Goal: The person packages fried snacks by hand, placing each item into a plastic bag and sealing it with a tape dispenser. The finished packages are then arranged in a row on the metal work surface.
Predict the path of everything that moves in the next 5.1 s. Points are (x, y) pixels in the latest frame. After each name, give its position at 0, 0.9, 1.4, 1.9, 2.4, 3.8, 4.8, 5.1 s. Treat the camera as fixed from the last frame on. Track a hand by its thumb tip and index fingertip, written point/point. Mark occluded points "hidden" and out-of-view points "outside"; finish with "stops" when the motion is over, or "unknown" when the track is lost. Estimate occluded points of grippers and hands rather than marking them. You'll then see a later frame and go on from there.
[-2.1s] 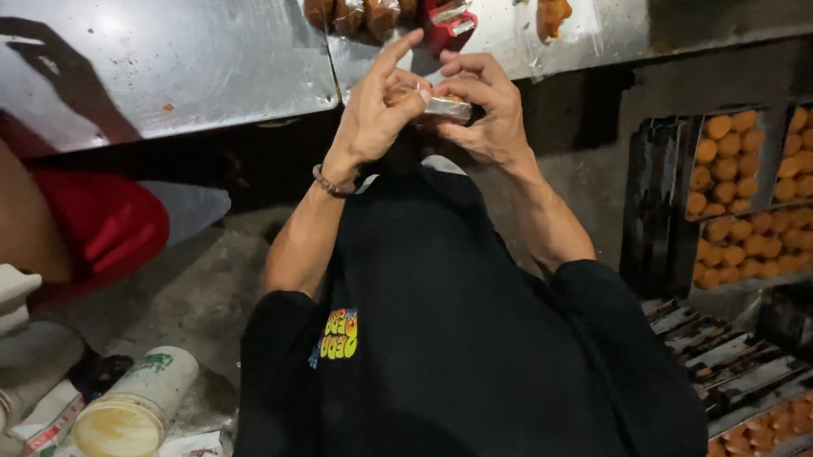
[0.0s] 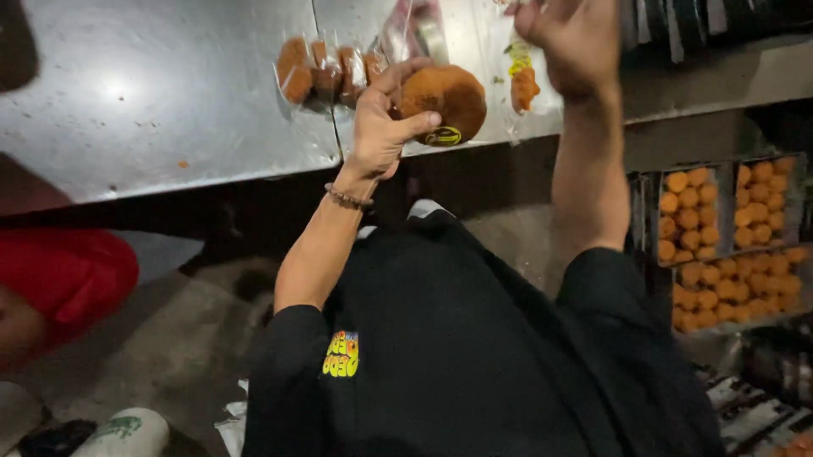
fried snack in clear bag: (441, 105) (478, 125) (504, 116) (517, 128) (544, 110) (495, 68) (453, 147) (441, 148)
left hand: (441, 122)/(430, 61) (481, 139)/(465, 82) (501, 136)/(496, 97) (487, 104)/(501, 109) (536, 127)/(528, 106) (478, 81)/(483, 70) (456, 151)/(444, 105) (447, 155)/(443, 104)
right hand: (512, 77)/outside (515, 99)/(538, 16) (501, 133)/(521, 62) (519, 125)/(523, 112) (549, 111)/(557, 103) (486, 78)/(493, 67) (454, 80)/(454, 84) (455, 84)/(456, 88)

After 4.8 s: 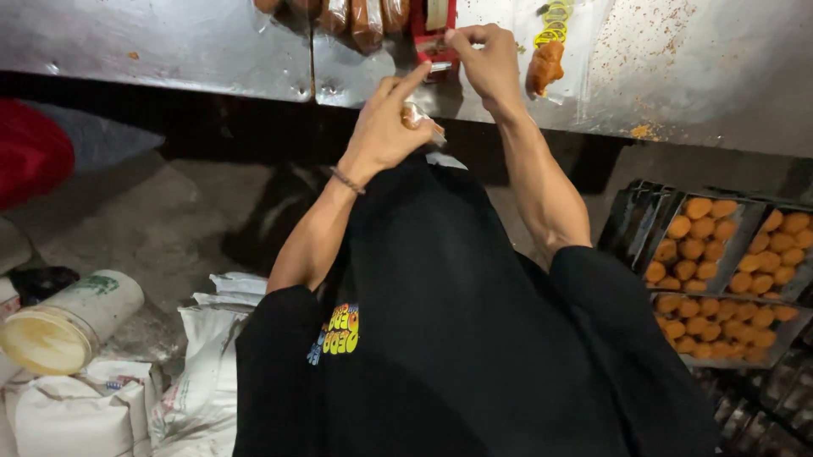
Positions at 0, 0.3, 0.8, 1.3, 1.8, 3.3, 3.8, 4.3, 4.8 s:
fried snack in clear bag: (417, 121) (408, 118) (408, 114) (396, 107) (370, 110) outside outside stops
fried snack in clear bag: hidden hidden hidden hidden hidden hidden outside (402, 110) (429, 123)
left hand: (426, 124)/(425, 65) (417, 124)/(425, 62) (412, 112)/(422, 60) (389, 99)/(397, 55) (359, 122)/(357, 65) outside (360, 23)/outside (403, 134)/(420, 51) (445, 145)/(440, 84)
right hand: (452, 34)/(453, 38) (450, 39)/(451, 44) (452, 99)/(453, 94) (431, 135)/(418, 99) (367, 132)/(376, 95) unknown

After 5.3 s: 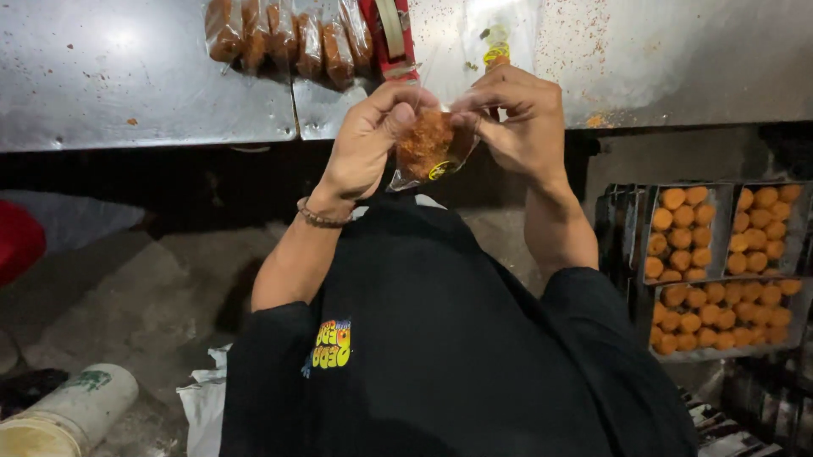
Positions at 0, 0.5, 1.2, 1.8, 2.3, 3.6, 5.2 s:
fried snack in clear bag: (428, 143) (445, 139) (430, 145) (426, 51) (416, 80) (389, 132) (223, 76)
left hand: (417, 118)/(430, 104) (446, 155)/(440, 119) (418, 129)/(421, 121) (417, 63)/(410, 48) (417, 106)/(413, 101) (399, 133)/(400, 84) (249, 97)/(213, 80)
right hand: (450, 115)/(453, 108) (458, 138)/(466, 128) (458, 125)/(444, 115) (434, 51)/(433, 39) (428, 104)/(429, 71) (422, 95)/(425, 95) (371, 127)/(373, 57)

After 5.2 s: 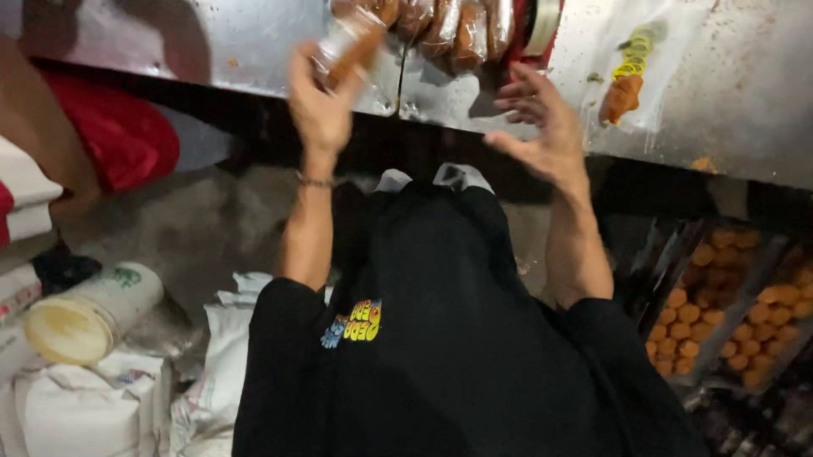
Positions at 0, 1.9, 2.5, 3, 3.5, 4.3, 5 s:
fried snack in clear bag: (348, 51) outside stops
fried snack in clear bag: hidden (539, 93) (507, 153) (554, 141) (587, 102) (564, 126) (561, 157)
left hand: (364, 75)/(332, 48) (534, 115)/(551, 35) (508, 165)/(511, 118) (551, 156)/(574, 101) (589, 131)/(624, 93) (571, 98)/(571, 105) (560, 161)/(564, 143)
right hand: (485, 139)/(511, 68) outside (522, 182)/(599, 59) (589, 169)/(662, 67) (588, 124)/(645, 46) (596, 121)/(606, 113) (589, 153)/(621, 152)

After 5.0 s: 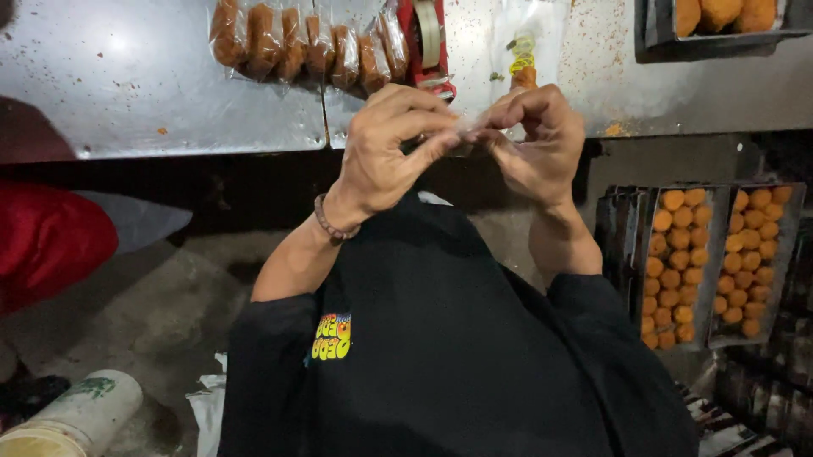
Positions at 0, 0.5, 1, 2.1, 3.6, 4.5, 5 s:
fried snack in clear bag: (455, 137) (475, 110) (476, 57) (429, 144) (424, 114) (431, 104) (433, 89)
left hand: (454, 141)/(452, 124) (462, 100)/(474, 83) (485, 52)/(467, 6) (428, 144)/(423, 116) (422, 108)/(413, 61) (428, 96)/(417, 49) (413, 80)/(409, 56)
right hand: (479, 129)/(503, 120) (492, 102)/(483, 88) (489, 51)/(495, 30) (460, 140)/(451, 127) (523, 149)/(465, 134) (437, 128)/(438, 90) (460, 99)/(439, 55)

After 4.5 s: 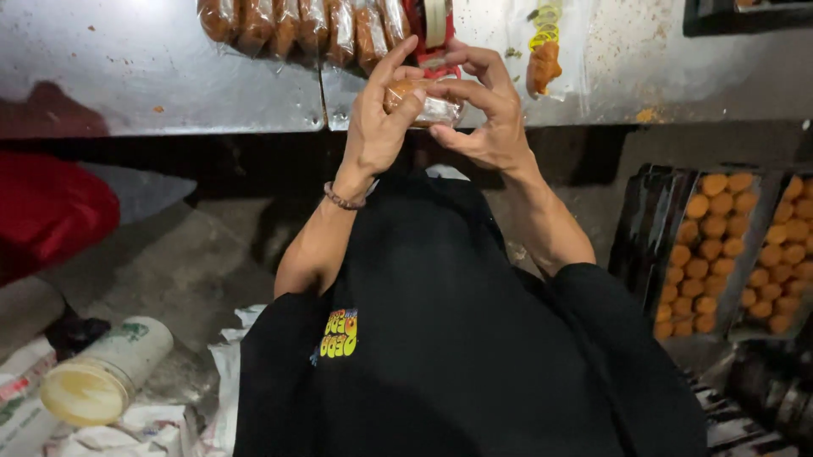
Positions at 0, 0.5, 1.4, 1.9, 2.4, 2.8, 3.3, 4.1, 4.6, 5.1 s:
fried snack in clear bag: (424, 102) (431, 82) (196, 37) hidden hidden hidden hidden hidden hidden hidden
fried snack in clear bag: hidden hidden hidden hidden hidden outside (470, 97) (460, 112) (435, 85) (482, 97)
left hand: (421, 94)/(411, 39) (410, 70)/(409, 40) (217, 53)/(172, 36) outside outside outside (477, 116)/(466, 22) (457, 117)/(479, 94) (430, 63)/(446, 54) (476, 111)/(477, 79)
right hand: (431, 128)/(432, 87) (458, 95)/(435, 47) (366, 54)/outside (364, 58)/(362, 18) (381, 71)/(381, 36) (317, 22)/outside (457, 140)/(495, 60) (458, 112)/(475, 73) (475, 88)/(478, 78) (485, 101)/(489, 97)

